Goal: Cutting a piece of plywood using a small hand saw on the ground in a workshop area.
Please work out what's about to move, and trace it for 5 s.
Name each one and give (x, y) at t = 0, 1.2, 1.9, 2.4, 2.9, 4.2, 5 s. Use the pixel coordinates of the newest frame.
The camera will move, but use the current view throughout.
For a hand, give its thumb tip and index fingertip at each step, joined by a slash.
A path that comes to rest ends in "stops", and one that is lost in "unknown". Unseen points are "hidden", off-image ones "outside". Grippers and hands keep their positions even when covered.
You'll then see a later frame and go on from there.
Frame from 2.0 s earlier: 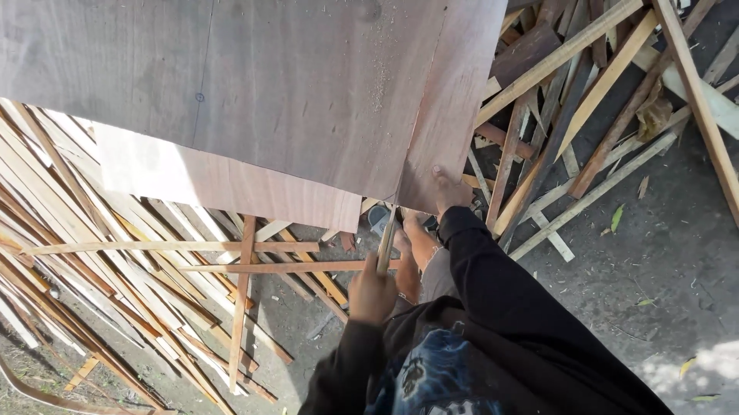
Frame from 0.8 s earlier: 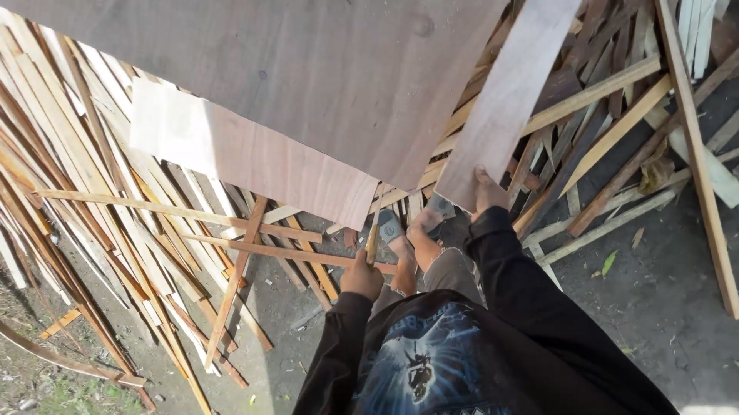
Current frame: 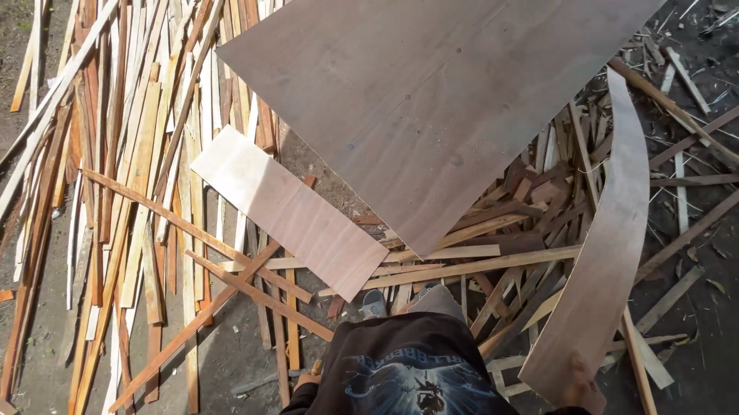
hand saw with wooden handle: hidden (326, 332) hidden hidden hidden (370, 286) (374, 262)
long narrow plywood strip: (612, 236) (698, 267) (537, 221) (441, 194) (274, 226) (211, 210) (211, 210)
left hand: (328, 371)/(320, 381) (323, 353)/(323, 351) unknown
right hand: (580, 362)/(582, 374) outside unknown

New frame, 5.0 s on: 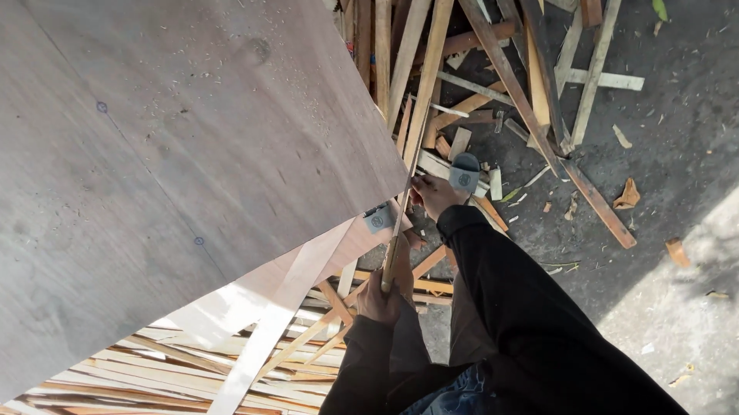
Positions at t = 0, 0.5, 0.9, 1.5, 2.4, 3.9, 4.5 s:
hand saw with wooden handle: (396, 233) (400, 226) (390, 259) (402, 216) (405, 209) (392, 248) (393, 237)
left hand: (394, 282)/(386, 277) (397, 278)/(389, 281) (381, 310)/(381, 314) (403, 259)/(395, 253) (409, 270)/(399, 269) (388, 297)/(383, 294) (392, 291)/(387, 286)

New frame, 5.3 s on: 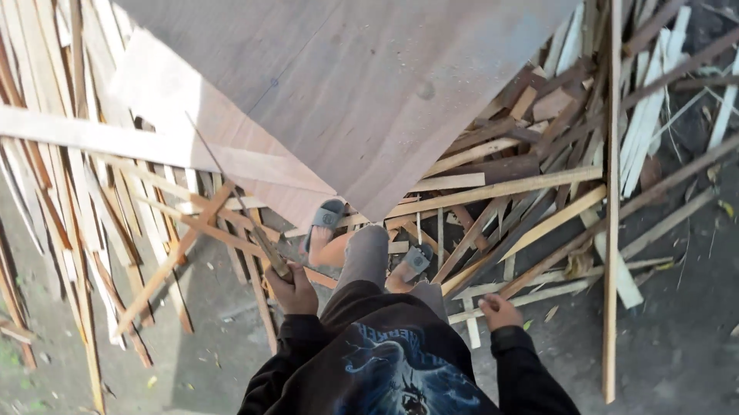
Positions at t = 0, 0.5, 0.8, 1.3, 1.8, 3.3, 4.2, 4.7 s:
hand saw with wooden handle: (251, 219) (319, 240) (339, 241) (395, 234) (400, 210) (447, 211) (426, 212) (419, 240)
left hand: (293, 262)/(285, 261) (351, 271)/(344, 272) (376, 263)/(369, 267) (434, 228)/(437, 234) (435, 210)/(438, 212) (479, 212)/(479, 213) (452, 215)/(457, 214) (445, 224)/(454, 236)
right hand: (478, 301)/(483, 296) (407, 221)/(404, 203) (383, 220)/(369, 207) (381, 215)/(356, 215) (374, 214)/(367, 199) stops

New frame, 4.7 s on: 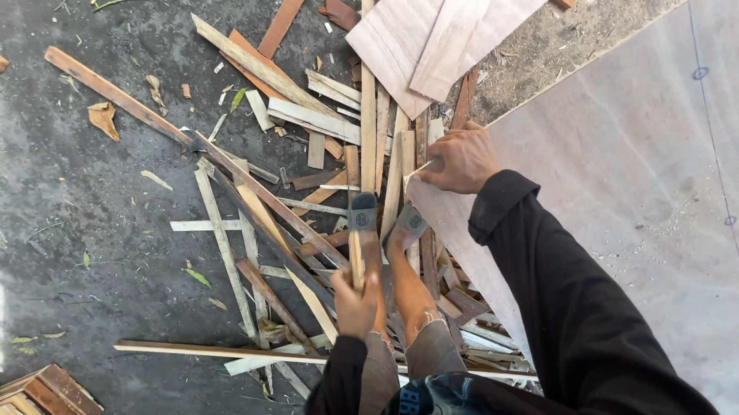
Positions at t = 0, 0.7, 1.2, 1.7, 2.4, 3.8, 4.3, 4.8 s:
hand saw with wooden handle: (353, 225) (352, 132) (367, 134) (379, 113) hidden outside outside outside
left hand: (377, 272)/(351, 270) (408, 191)/(404, 190) (405, 186)/(404, 179) (400, 178)/(397, 177) (309, 244)/(308, 215) outside outside outside
right hand: (416, 175)/(431, 163) (415, 181)/(432, 166) (417, 179)/(427, 167) (408, 170)/(415, 173) outside unknown

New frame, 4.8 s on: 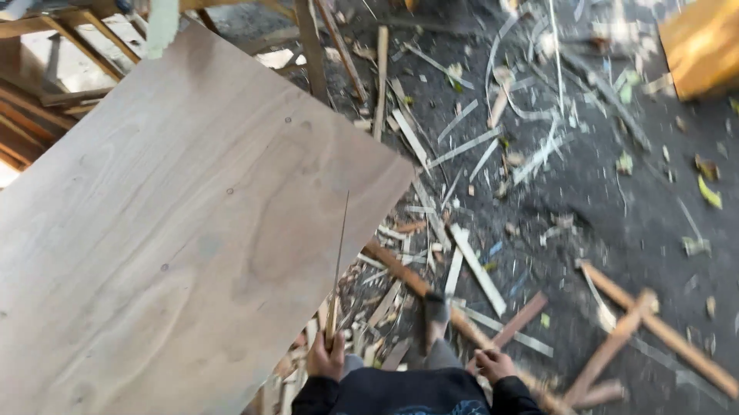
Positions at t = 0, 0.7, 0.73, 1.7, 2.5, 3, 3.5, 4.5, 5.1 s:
hand saw with wooden handle: (335, 294) (408, 245) (409, 243) (426, 235) (423, 211) (426, 213) (431, 223) (433, 221) (432, 245)
left hand: (341, 333)/(333, 341) (423, 275)/(423, 285) (424, 273)/(423, 283) (440, 261)/(441, 274) (442, 227)/(440, 241) (440, 230)/(440, 241) (445, 244)/(448, 253) (444, 241)/(446, 248) (449, 264)/(439, 269)
right hand: (476, 349)/(473, 354) (470, 215)/(470, 221) (467, 213)/(467, 219) (419, 179)/(417, 184) (417, 185)/(417, 186) (418, 184)/(417, 185) (420, 184)/(420, 188) stops

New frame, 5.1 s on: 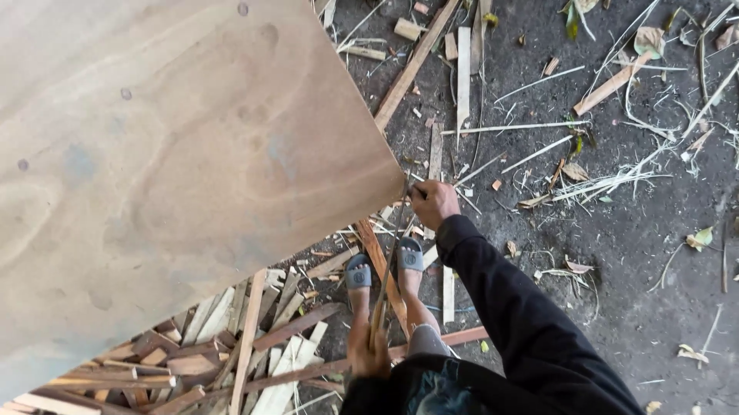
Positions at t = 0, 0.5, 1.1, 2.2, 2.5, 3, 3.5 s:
hand saw with wooden handle: (385, 282) (391, 265) (403, 215) (394, 223) (370, 300) (341, 377) outside
left hand: (387, 325)/(376, 315) (393, 317)/(384, 327) (402, 243)/(403, 256) (401, 259)/(393, 266) (369, 349)/(362, 344) unknown
right hand: (414, 194)/(411, 197) (413, 195)/(412, 199) (414, 192)/(413, 199) (428, 197)/(428, 199) (420, 203)/(425, 189) (398, 196)/(397, 196) (407, 172)/(406, 168)

